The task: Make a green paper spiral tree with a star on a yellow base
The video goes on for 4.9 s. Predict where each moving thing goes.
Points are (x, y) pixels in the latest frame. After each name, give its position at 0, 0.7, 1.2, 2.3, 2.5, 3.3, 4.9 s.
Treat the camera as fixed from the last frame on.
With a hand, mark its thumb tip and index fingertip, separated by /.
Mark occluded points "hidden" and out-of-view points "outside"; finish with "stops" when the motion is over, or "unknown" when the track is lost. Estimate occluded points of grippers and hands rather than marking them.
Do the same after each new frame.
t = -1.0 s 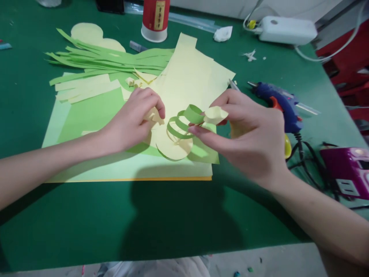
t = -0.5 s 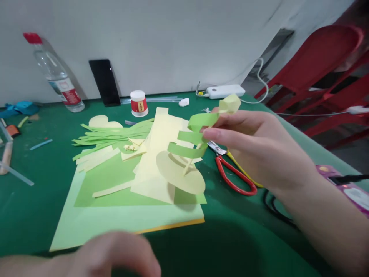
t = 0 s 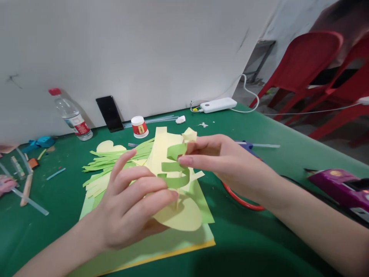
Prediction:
green paper spiral tree with star and yellow base: (178, 175) (180, 185) (182, 179) (173, 192) (173, 192) (155, 191) (123, 195)
left hand: (173, 213)/(174, 202) (160, 216)/(153, 221) unknown
right hand: (173, 161)/(183, 168) (178, 184)/(192, 188) (188, 174)/(206, 183) (177, 191)/(178, 196) (177, 192)/(177, 196) (156, 192)/(160, 194) unknown

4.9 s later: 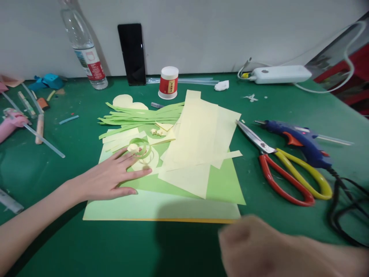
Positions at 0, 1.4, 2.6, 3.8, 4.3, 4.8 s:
left hand: (136, 193)/(153, 171) (127, 189)/(144, 168) (129, 188)/(146, 177) (130, 192)/(146, 178) (127, 190)/(141, 173) (126, 189)/(135, 178)

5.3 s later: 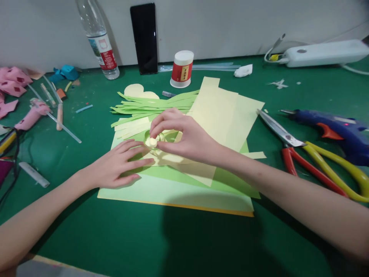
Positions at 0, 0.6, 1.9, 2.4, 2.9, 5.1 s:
green paper spiral tree with star and yellow base: (159, 145) (169, 127) (290, 136) (243, 154) (224, 149) (242, 135)
blue hot glue gun: (333, 131) (333, 131) (333, 131) (333, 131) (333, 131) outside
left hand: (138, 175)/(155, 162) (126, 131)/(129, 136) (203, 155)/(201, 152) (228, 139)/(261, 145) (233, 149)/(231, 159) (229, 138)/(262, 134)
right hand: (154, 143)/(153, 144) (178, 121)/(180, 121) (302, 102)/(298, 106) (219, 124)/(216, 122) (207, 117)/(199, 115) outside

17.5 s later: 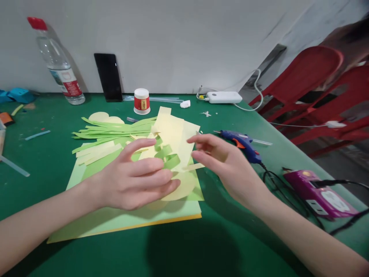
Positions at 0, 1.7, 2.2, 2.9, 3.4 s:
green paper spiral tree with star and yellow base: (170, 165) (163, 181) (158, 185) stops
left hand: (168, 182)/(161, 188) (126, 194)/(111, 206) (129, 188)/(133, 197) (130, 201)/(141, 199) (133, 202)/(142, 201)
right hand: (188, 156)/(185, 151) (168, 182)/(169, 185) (163, 186)/(161, 190) stops

